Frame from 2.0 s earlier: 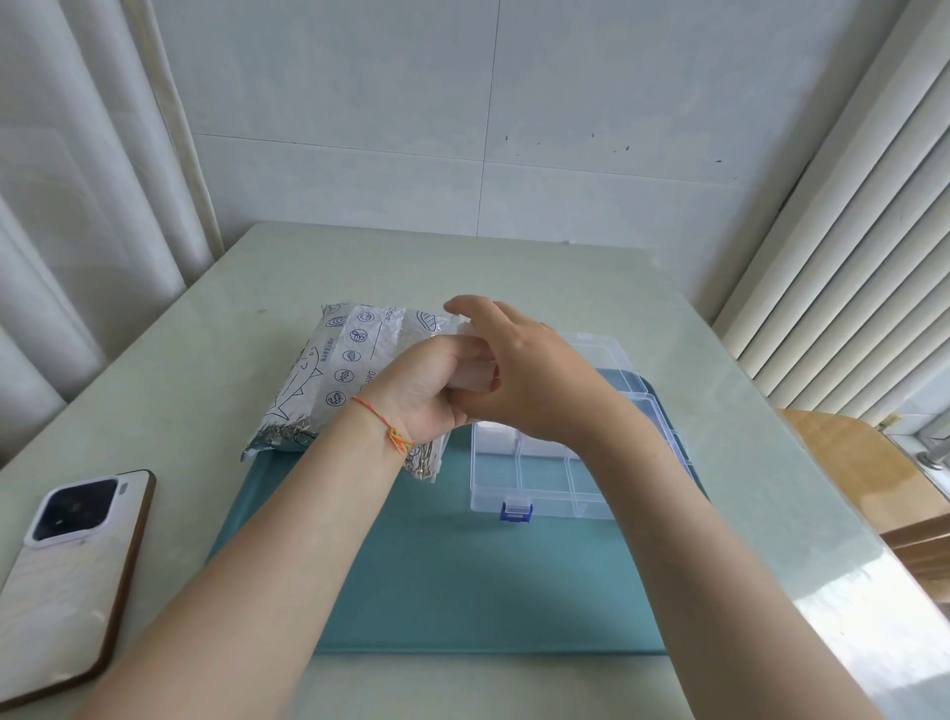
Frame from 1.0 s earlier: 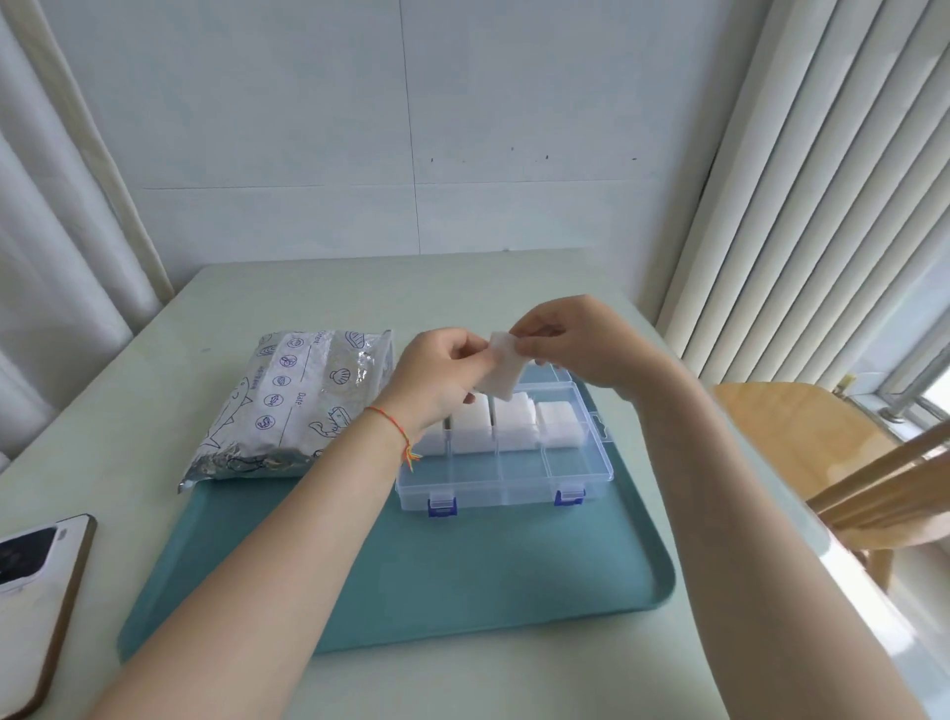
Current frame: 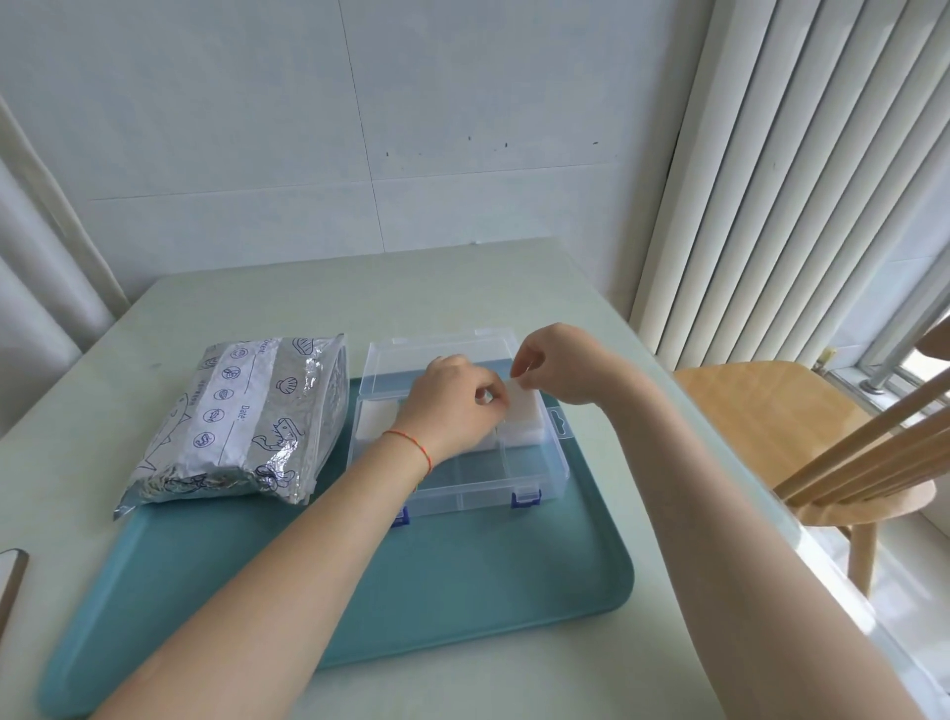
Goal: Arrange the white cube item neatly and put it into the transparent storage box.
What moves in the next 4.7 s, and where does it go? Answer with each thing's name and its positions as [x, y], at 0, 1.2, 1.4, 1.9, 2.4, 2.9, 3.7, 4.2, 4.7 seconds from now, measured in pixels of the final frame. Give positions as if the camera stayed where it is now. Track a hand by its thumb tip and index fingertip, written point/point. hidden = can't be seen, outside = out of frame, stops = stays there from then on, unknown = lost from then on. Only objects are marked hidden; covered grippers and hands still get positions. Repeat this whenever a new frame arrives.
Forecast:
printed silver foil bag: [242, 420] [264, 417] [261, 412] [261, 405] [273, 399] [264, 414] [271, 401] [226, 396] [226, 396]
stack of white square pads: [518, 404] [489, 417] stops
stack of white square pads: hidden hidden hidden hidden hidden hidden [307, 357] [363, 317] [372, 349]
left hand: [498, 396]/[509, 403] [288, 383]/[278, 400] [265, 383]/[259, 403] [216, 370]/[196, 390] [225, 353]/[213, 372] [231, 359]/[224, 383] [246, 353]/[244, 358] [359, 325]/[369, 331] [382, 323]/[389, 339]
right hand: [523, 375]/[516, 375] [350, 376]/[340, 382] [317, 402]/[319, 401] [313, 380]/[313, 363] [352, 348]/[321, 341] [326, 403]/[319, 392] [331, 354]/[331, 363] [383, 326]/[394, 327] [372, 359]/[395, 348]

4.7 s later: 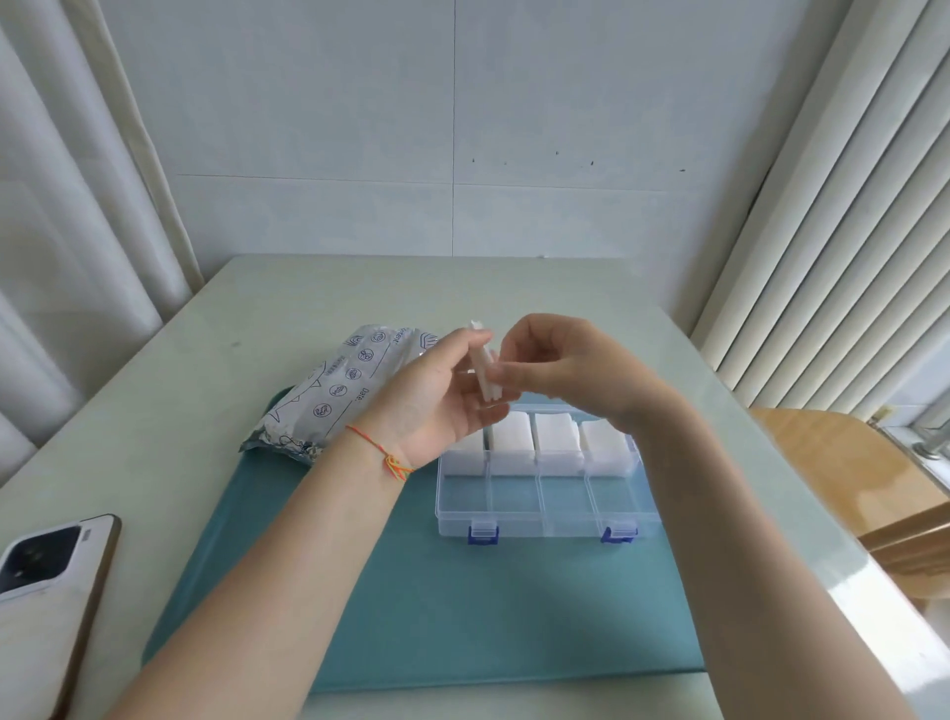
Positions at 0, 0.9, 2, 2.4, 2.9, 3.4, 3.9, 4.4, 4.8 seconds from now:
stack of white square pads: [484, 364] [464, 412] [455, 392] [460, 390] [461, 398] [467, 415] [513, 395] [561, 381] [614, 415]
left hand: [496, 339]/[501, 356] [500, 383]/[501, 373] [428, 339]/[490, 357] [457, 352]/[491, 361] [458, 358]/[490, 364] [447, 331]/[515, 364] [517, 382]/[518, 389] [556, 387]/[553, 390] [603, 473]/[579, 387]
right hand: [486, 375]/[505, 366] [449, 437]/[431, 330] [451, 415]/[454, 341] [463, 395]/[461, 335] [448, 426]/[467, 380] [469, 393]/[468, 388] [513, 378]/[521, 382] [568, 368]/[559, 369] [618, 385]/[606, 385]

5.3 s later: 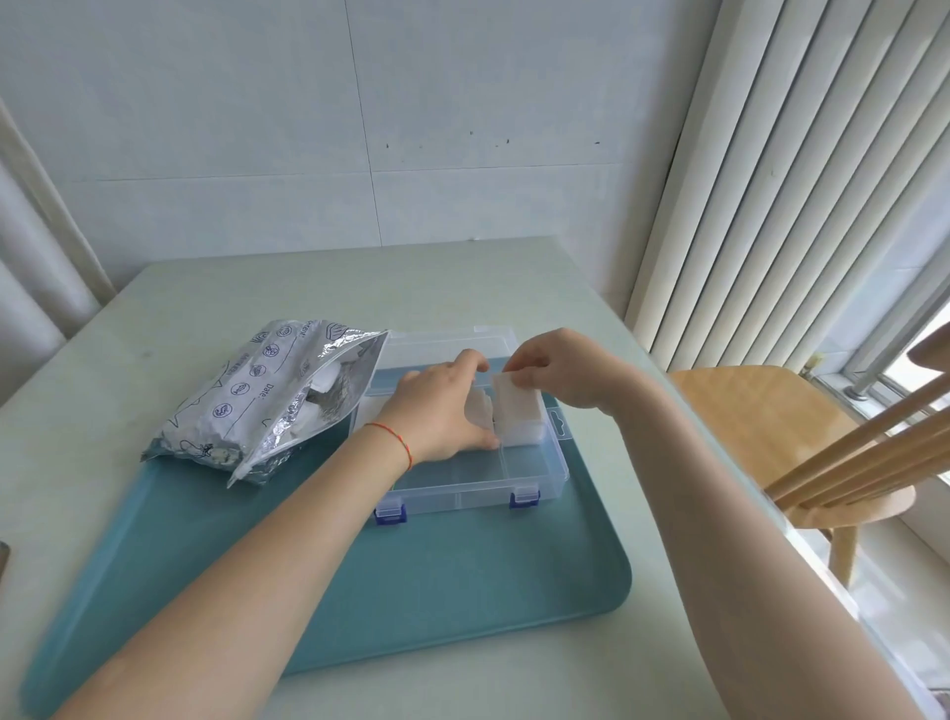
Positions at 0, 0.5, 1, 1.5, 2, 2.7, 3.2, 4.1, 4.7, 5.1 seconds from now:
printed silver foil bag: [272, 398] [272, 398] [272, 398] [304, 394] [309, 397] [319, 394] [314, 391] [257, 401] stops
stack of white square pads: hidden hidden hidden hidden hidden hidden [315, 343] [368, 312] [371, 339] [367, 341]
left hand: [503, 438]/[484, 364] [503, 435]/[506, 384] [505, 430]/[509, 394] [301, 353]/[291, 366] [249, 346]/[233, 366] [242, 332]/[242, 356] [248, 335]/[253, 344] [334, 314]/[351, 318] [327, 320]/[348, 323] [324, 316]/[345, 325]
right hand: [517, 374]/[505, 377] [514, 394]/[511, 390] [515, 393]/[514, 375] [366, 363]/[353, 346] [316, 358]/[329, 344] [337, 354]/[333, 354] [336, 336]/[341, 333] [361, 326]/[358, 298] [362, 328]/[367, 330] [362, 325]/[369, 321]

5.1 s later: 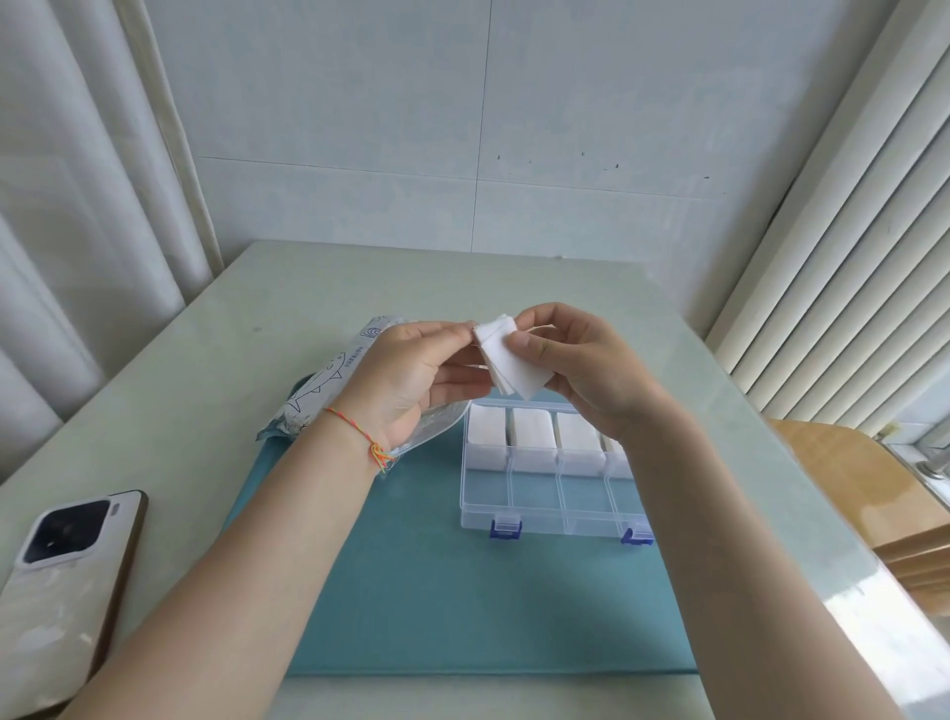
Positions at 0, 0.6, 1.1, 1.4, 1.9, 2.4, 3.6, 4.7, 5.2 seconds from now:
printed silver foil bag: [338, 389] [338, 389] [338, 389] [338, 389] [338, 389] [338, 389] [338, 389] [346, 385] [380, 397]
stack of white square pads: [511, 356] [482, 346] [484, 350] [487, 354] [505, 373] [618, 394] [643, 452] [627, 447] [627, 447]
left hand: [472, 325]/[491, 337] [444, 324]/[449, 336] [459, 334]/[482, 338] [459, 338]/[481, 344] [499, 362]/[501, 356] [594, 394]/[581, 383] [620, 436]/[641, 438] [484, 360]/[459, 348] [397, 349]/[391, 370]
right hand: [509, 339]/[515, 336] [523, 345]/[521, 335] [511, 349]/[509, 345] [512, 357]/[505, 354] [508, 351]/[515, 318] [615, 370]/[609, 359] [628, 419]/[626, 411] [549, 369]/[538, 378] [438, 397]/[451, 379]

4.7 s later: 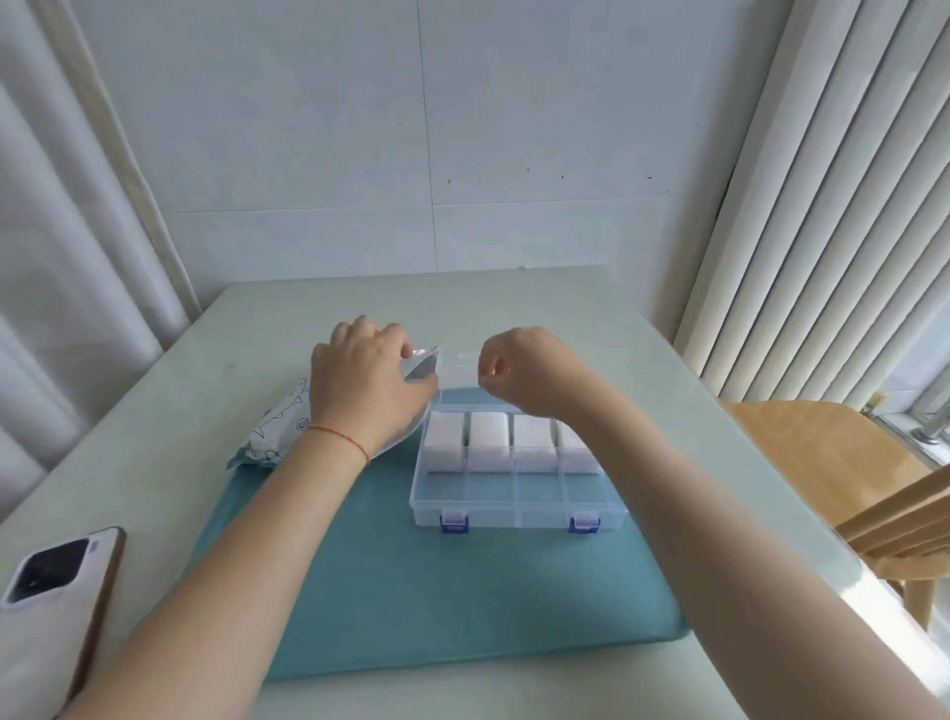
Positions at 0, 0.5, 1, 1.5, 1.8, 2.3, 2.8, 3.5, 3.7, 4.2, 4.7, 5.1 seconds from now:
printed silver foil bag: [315, 410] [349, 417] [336, 416] [316, 407] stops
stack of white square pads: hidden hidden [387, 405] [429, 375] [427, 384] [412, 387] [417, 391] [447, 389] [450, 389] [467, 439] [451, 483] [451, 484]
left hand: [429, 370]/[406, 361] [349, 369]/[344, 389] [348, 370]/[336, 391] [420, 333]/[430, 363] [432, 346]/[464, 363] [412, 336]/[440, 355] [431, 349]/[450, 359] [456, 357]/[475, 387] [455, 366]/[469, 392] [416, 454]/[418, 450] [428, 452]/[428, 449] [421, 448]/[429, 448]
right hand: [491, 372]/[483, 382] [396, 410]/[409, 392] [389, 390]/[392, 398] [442, 359]/[451, 375] [436, 362]/[441, 359] [398, 421]/[394, 343] [399, 421]/[401, 352] [454, 361]/[448, 359] [460, 361]/[457, 362] [484, 410]/[479, 412] [453, 458]/[449, 460] [464, 452]/[447, 459]

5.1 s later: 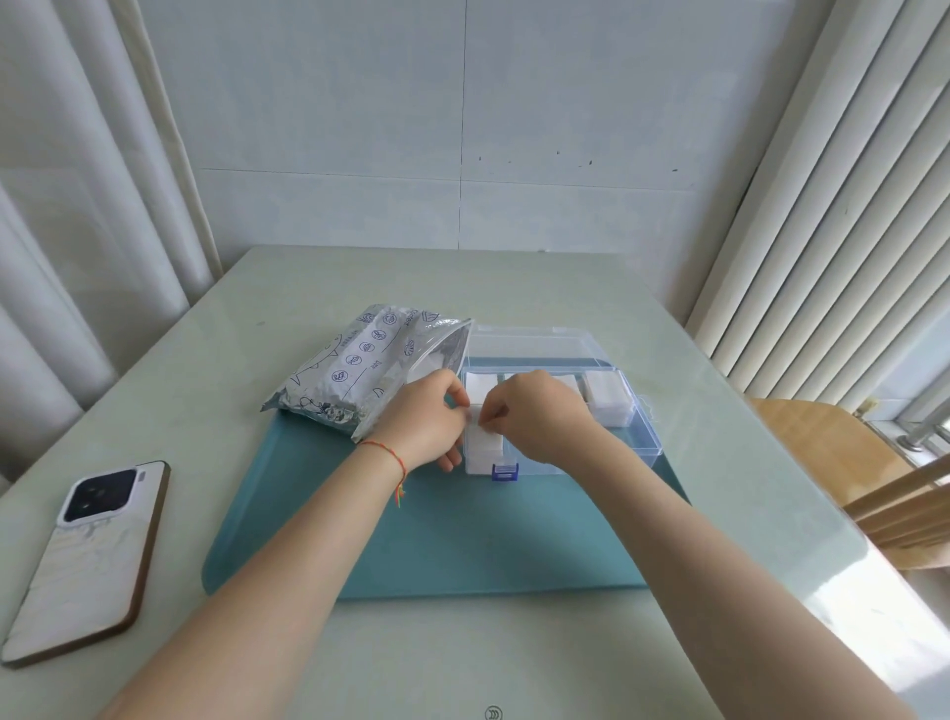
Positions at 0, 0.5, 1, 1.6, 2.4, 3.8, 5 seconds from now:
printed silver foil bag: [371, 367] [371, 367] [375, 370] [368, 373] [362, 373] [357, 352] [357, 352]
stack of white square pads: hidden hidden hidden hidden [414, 371] [468, 351] [458, 362]
left hand: [457, 406]/[464, 406] [430, 354]/[446, 366] [383, 347]/[367, 360] [369, 350]/[357, 363] [365, 348]/[351, 365] [469, 308]/[505, 321] [463, 305]/[496, 326]
right hand: [496, 413]/[479, 419] [503, 394]/[486, 406] [437, 357]/[433, 355] [431, 378]/[432, 369] [431, 351]/[443, 355] [459, 364]/[457, 314] [461, 383]/[453, 308]

